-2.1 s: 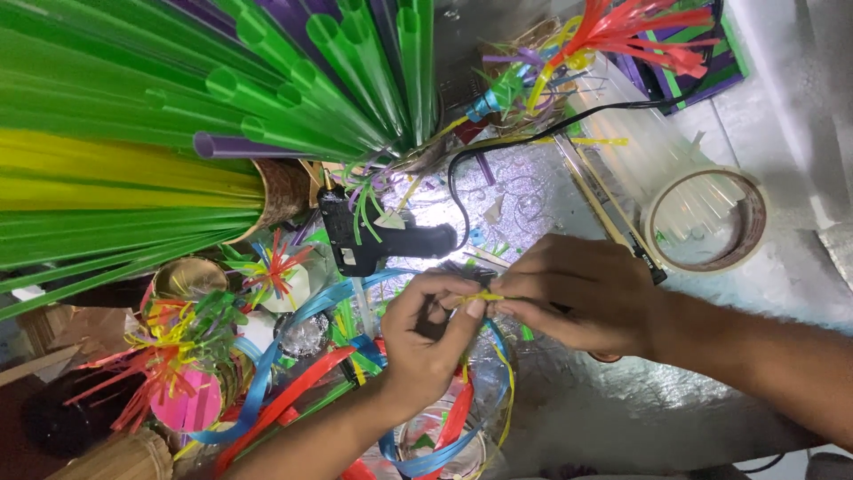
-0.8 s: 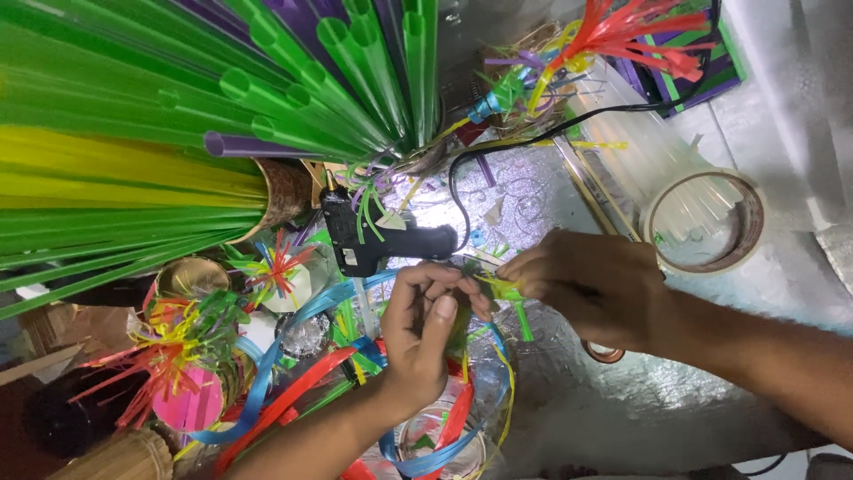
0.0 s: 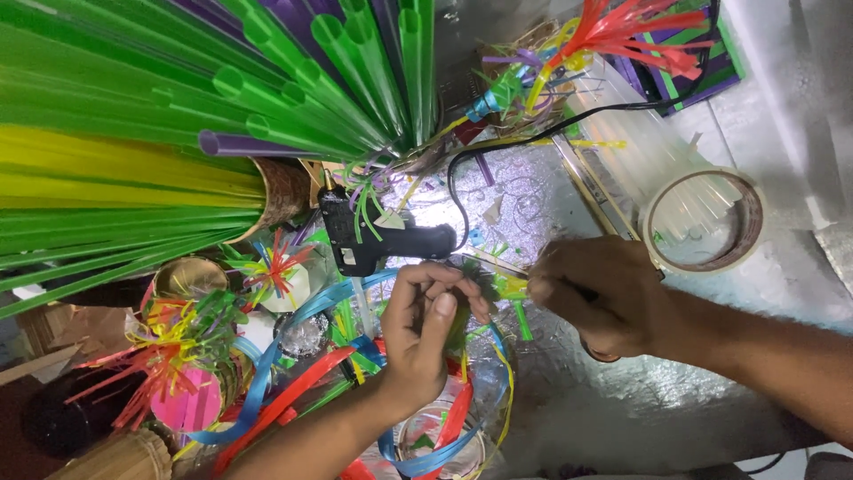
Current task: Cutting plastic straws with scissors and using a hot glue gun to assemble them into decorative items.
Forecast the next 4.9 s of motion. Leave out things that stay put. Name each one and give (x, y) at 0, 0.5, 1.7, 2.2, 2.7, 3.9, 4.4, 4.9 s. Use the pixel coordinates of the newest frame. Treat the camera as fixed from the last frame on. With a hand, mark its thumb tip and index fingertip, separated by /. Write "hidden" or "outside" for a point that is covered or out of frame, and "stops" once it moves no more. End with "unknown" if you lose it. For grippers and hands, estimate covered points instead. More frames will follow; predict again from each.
small yellow fringed straw piece: (514, 284) (528, 266) (530, 275) (504, 313) (482, 301) (510, 274) (500, 294) (511, 299)
left hand: (448, 298)/(458, 282) (448, 297)/(459, 282) (453, 297)/(464, 285) (513, 336)/(501, 288) (489, 308)/(490, 295) (490, 314)/(481, 283) (484, 328)/(466, 288) (497, 332)/(494, 304)
right hand: (539, 284)/(548, 300) (551, 263)/(575, 302) (556, 279)/(547, 308) (533, 309)/(542, 345) (515, 313)/(498, 294) (534, 272)/(522, 267) (525, 282)/(507, 282) (524, 278)/(503, 291)

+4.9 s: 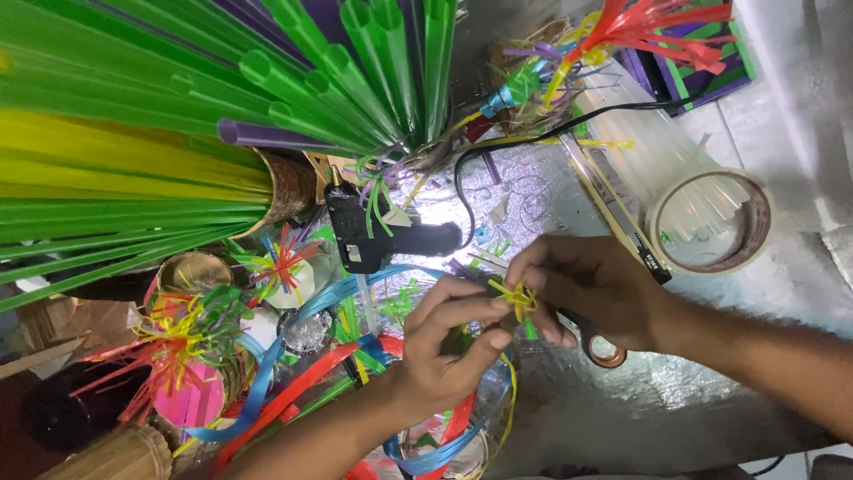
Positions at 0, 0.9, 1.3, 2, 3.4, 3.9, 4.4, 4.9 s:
small yellow fringed straw piece: (517, 299) (502, 309) (492, 312) (492, 305) (490, 304) (492, 301) (503, 305) (517, 278)
left hand: (502, 332)/(500, 303) (456, 328)/(488, 282) (496, 317)/(491, 299) (482, 310)/(481, 287) (488, 308)/(482, 288) (489, 309)/(480, 283) (464, 308)/(471, 277) (430, 286)/(424, 256)
right hand: (530, 278)/(508, 290) (519, 290)/(512, 308) (516, 294)/(508, 314) (518, 308)/(499, 305) (522, 305)/(507, 299) (518, 306)/(508, 296) (523, 298)/(506, 291) (513, 295)/(548, 300)

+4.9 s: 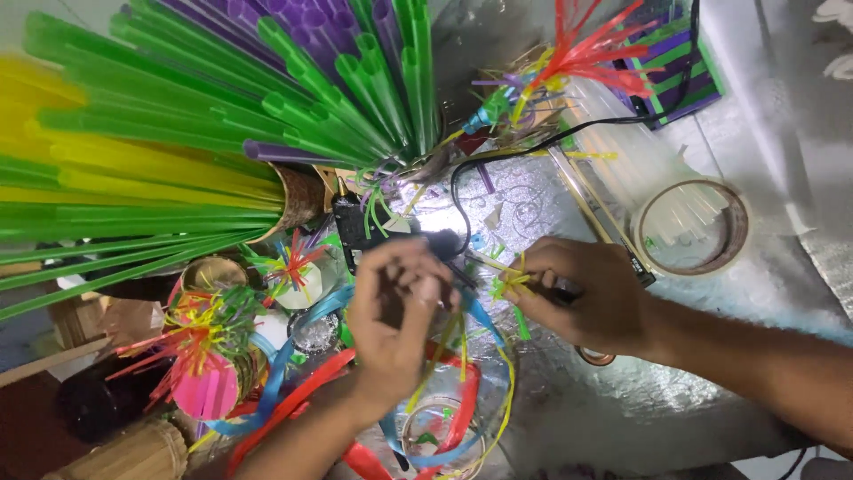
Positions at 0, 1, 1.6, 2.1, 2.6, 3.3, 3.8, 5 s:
small yellow fringed straw piece: (514, 277) (514, 277) (524, 269) (498, 304) (493, 296) hidden hidden (502, 288)
straw flower stem with red and purple-green tassels: (477, 121) (468, 89) (580, 205) (511, 359) (463, 370) (519, 404) (513, 380) (472, 185)
black hot glue gun: (371, 232) (371, 232) (371, 232) (371, 232) (371, 232) (378, 247) (375, 269) (700, 278)
left hand: (430, 282)/(425, 254) (406, 176)/(382, 176) (478, 279)/(463, 286) (405, 277)/(395, 276) (373, 273)/(367, 265) (519, 425)/(531, 402) outside (470, 278)/(463, 272)
right hand: (511, 293)/(544, 298) (514, 285)/(512, 277) (522, 277)/(522, 270) (510, 296)/(499, 291) (506, 282)/(497, 283) (430, 278)/(407, 225) (424, 271)/(388, 244) (627, 285)/(614, 250)

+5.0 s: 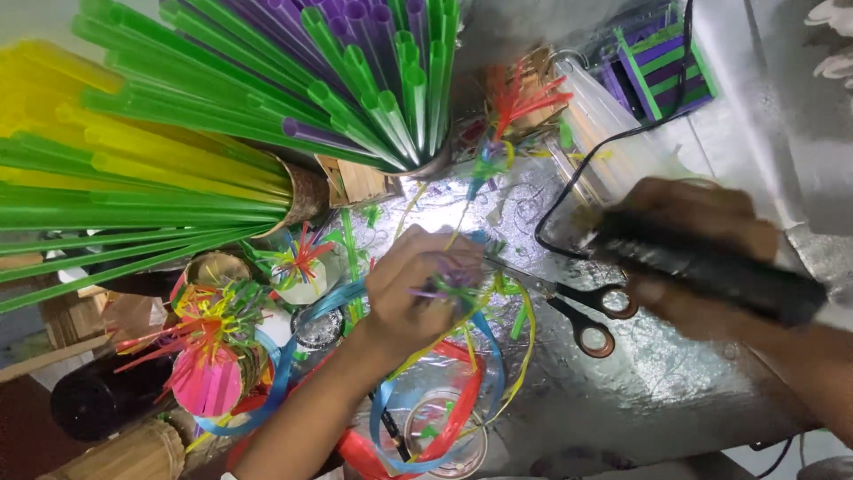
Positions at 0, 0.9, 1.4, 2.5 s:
straw flower stem with red and purple-green tassels: (476, 184) (522, 200) (524, 203) (526, 207)
black hot glue gun: (700, 264) (608, 293) (602, 297) (600, 296)
left hand: (474, 275)/(467, 269) (462, 262)/(479, 265) (461, 254)/(476, 268) (467, 261)/(473, 270)
right hand: (625, 278)/(612, 246) (589, 313)/(585, 292) (599, 320)/(582, 283) (635, 254)/(645, 256)

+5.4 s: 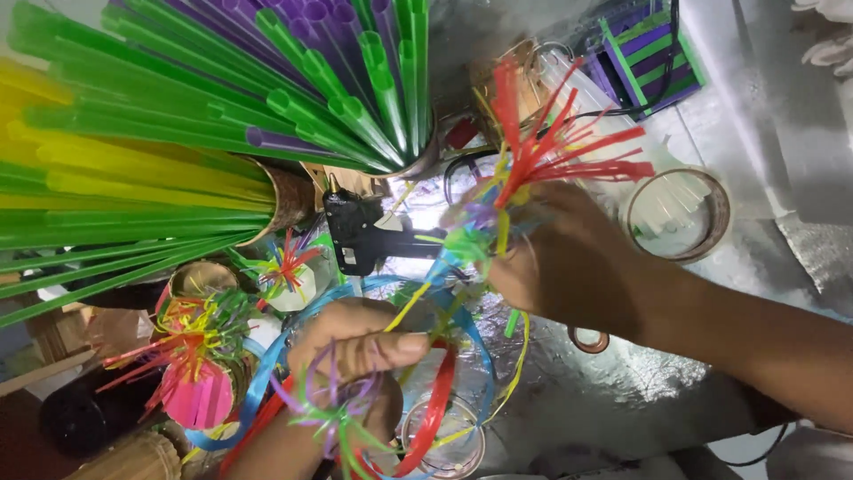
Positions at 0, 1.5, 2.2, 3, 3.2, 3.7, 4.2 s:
small yellow fringed straw piece: hidden (525, 292) (509, 282) (506, 281) stops
straw flower stem with red and purple-green tassels: (444, 265) (481, 189) (486, 188) (492, 193) (496, 196) stops
left hand: (376, 373)/(403, 333) (458, 285)/(475, 270) stops
right hand: (482, 247)/(477, 242) (523, 295)/(507, 283) (514, 281)/(524, 277) (516, 279)/(526, 280) (517, 283)/(523, 286) (515, 280)/(520, 275) (515, 280)/(514, 273)

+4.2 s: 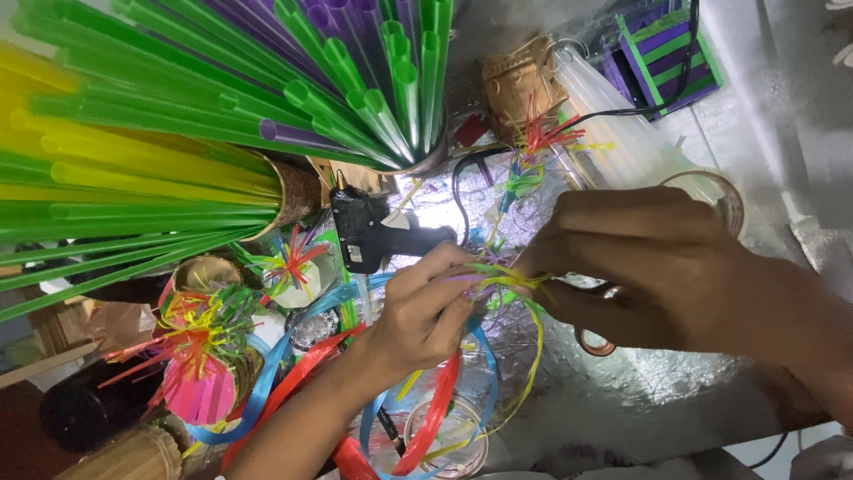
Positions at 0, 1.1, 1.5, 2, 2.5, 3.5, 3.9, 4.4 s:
small yellow fringed straw piece: (513, 281) (513, 280) (513, 280) (512, 288) (501, 295) (490, 280) (484, 274) (488, 285)
straw flower stem with red and purple-green tassels: (508, 200) (523, 214) (525, 215) (522, 213) (500, 194) stops
left hand: (470, 289)/(482, 274) (482, 285)/(489, 280) (483, 287)/(491, 280) (477, 286)/(492, 279) (461, 284)/(463, 281) (466, 279)/(472, 279) (471, 277)/(478, 276) (460, 276)/(470, 278)
right hand: (527, 283)/(526, 276) (527, 279)/(527, 276) (526, 283)/(528, 280) (529, 291)/(519, 276) (540, 349)/(531, 295) (510, 320)/(511, 280) (506, 312)/(500, 276) (506, 331)/(513, 287)

